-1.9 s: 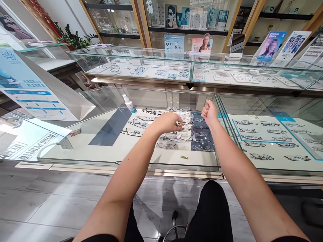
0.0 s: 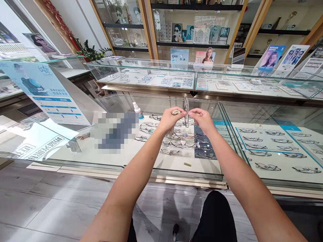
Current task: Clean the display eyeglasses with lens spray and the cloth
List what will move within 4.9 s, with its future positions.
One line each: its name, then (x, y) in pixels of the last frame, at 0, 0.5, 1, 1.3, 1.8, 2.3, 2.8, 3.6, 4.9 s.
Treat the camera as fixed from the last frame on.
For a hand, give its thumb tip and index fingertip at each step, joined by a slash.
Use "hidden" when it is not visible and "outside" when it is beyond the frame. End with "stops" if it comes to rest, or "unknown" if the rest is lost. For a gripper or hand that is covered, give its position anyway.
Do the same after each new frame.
black half-rim eyeglasses: (187, 111) (188, 111) (187, 108) (187, 107) (188, 106) (190, 111) (185, 113) (183, 112) (199, 105)
cream cleaning cloth: (176, 112) (179, 113) (179, 112) (179, 112) (179, 111) (182, 114) (174, 105) (170, 104) (169, 121)
left hand: (190, 113)/(184, 115) (191, 112)/(186, 114) (189, 110)/(184, 113) (186, 111)/(183, 114) (188, 112)/(184, 114) (190, 113)/(187, 115) (181, 104)/(177, 107) (177, 101)/(174, 105) (173, 115)/(171, 111)
right hand: (188, 113)/(189, 115) (189, 111)/(191, 115) (196, 109)/(195, 111) (200, 106)/(202, 103) (201, 106)/(202, 103) (195, 109)/(195, 112) (197, 107)/(198, 111) (200, 106)/(203, 110) (191, 113)/(189, 110)

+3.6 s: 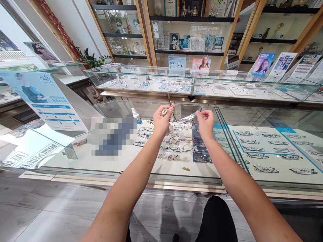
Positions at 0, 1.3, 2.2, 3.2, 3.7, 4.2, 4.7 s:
black half-rim eyeglasses: (181, 117) (196, 110) (194, 111) (190, 112) (185, 117) (185, 118) (191, 112)
cream cleaning cloth: (165, 112) (166, 126) (161, 134) stops
small white spray bottle: (137, 116) (137, 116) (135, 118) (167, 115) (171, 116) (173, 118) (180, 119)
left hand: (174, 107)/(171, 110) (170, 119)/(169, 116) (153, 118)/(144, 117) (161, 100)/(171, 117) (173, 105)/(176, 116) (175, 107)/(177, 118) (183, 115)/(180, 124)
right hand: (197, 110)/(200, 114) (188, 117)/(186, 115) (188, 118)/(187, 116) (186, 117)/(185, 118) (183, 120)/(180, 123) (182, 122)/(179, 124) (189, 113)/(186, 114)

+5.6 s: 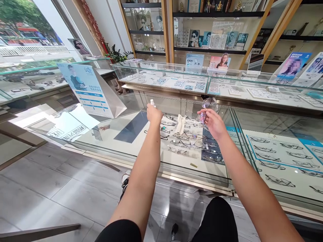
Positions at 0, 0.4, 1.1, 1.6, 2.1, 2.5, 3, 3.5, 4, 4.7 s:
cream cleaning cloth: (180, 125) (180, 125) (184, 123) (185, 109) (197, 109) (202, 116) (206, 117) (207, 119) (208, 119) (206, 117)
left hand: (157, 113)/(155, 106) (158, 115)/(153, 108) (181, 121)/(178, 121) (174, 106)/(174, 105) (187, 104)/(185, 107) (193, 111)/(189, 112) (199, 116)/(195, 115) (206, 115)/(198, 114) (207, 120)/(206, 118) (206, 114)/(205, 116)

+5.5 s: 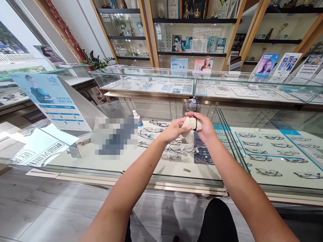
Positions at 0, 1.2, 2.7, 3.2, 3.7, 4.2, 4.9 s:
black half-rim eyeglasses: (193, 114) (191, 113) (192, 114) (187, 121) stops
cream cleaning cloth: (190, 127) (183, 121) (187, 129) (179, 122) stops
left hand: (194, 131)/(197, 123) (191, 117)/(191, 119) (188, 116)/(192, 122) (178, 109)/(185, 115) (181, 113)/(182, 116) (184, 118)/(184, 117) (182, 113)/(184, 116)
right hand: (193, 114)/(189, 115) (190, 115)/(191, 117) (191, 113)/(191, 114) (184, 121)/(186, 124) (184, 121)/(185, 123) (186, 121)/(185, 127) (184, 122)/(184, 128)

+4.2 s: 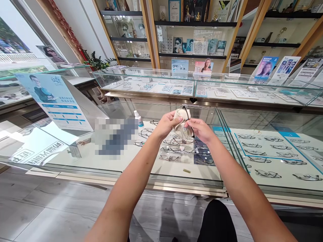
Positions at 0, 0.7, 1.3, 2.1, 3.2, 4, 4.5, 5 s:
black half-rim eyeglasses: (187, 122) (186, 123) (187, 123) (185, 124) (185, 125) (186, 122) (194, 112) (188, 110)
cream cleaning cloth: (182, 122) (180, 124) (181, 122) (179, 126) (178, 126) (179, 124) (164, 112) (175, 118)
left hand: (185, 118)/(185, 118) (183, 114)/(185, 117) (187, 118)/(185, 117) (182, 111)/(182, 117) (182, 111)/(186, 121) (186, 117)/(188, 114) (173, 110)/(169, 114) (189, 121)/(181, 102)
right hand: (186, 121)/(185, 127) (185, 122)/(185, 129) (185, 122)/(185, 128) (182, 124)/(183, 130) (183, 125)/(184, 130) (185, 122)/(184, 127) (195, 112)/(194, 118) (193, 115)/(192, 122)

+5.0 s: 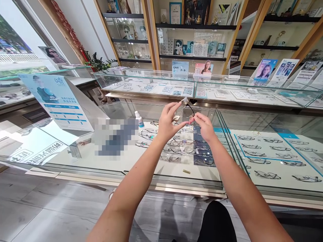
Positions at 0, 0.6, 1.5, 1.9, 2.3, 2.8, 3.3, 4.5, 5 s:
cream cleaning cloth: (176, 118) (172, 118) (167, 117) (169, 117) (168, 118) (167, 120) (168, 120) stops
left hand: (189, 122)/(181, 103) (188, 119)/(178, 104) (183, 114)/(169, 104) (183, 114)/(171, 102) (183, 114)/(171, 104) (184, 117)/(168, 104) (184, 117)/(169, 104) (185, 117)/(171, 103) (185, 116)/(171, 102)
right hand: (193, 116)/(192, 123) (202, 117)/(198, 114) (190, 118)/(200, 102) (192, 116)/(203, 101) (192, 116)/(202, 104) (194, 118)/(206, 102) stops

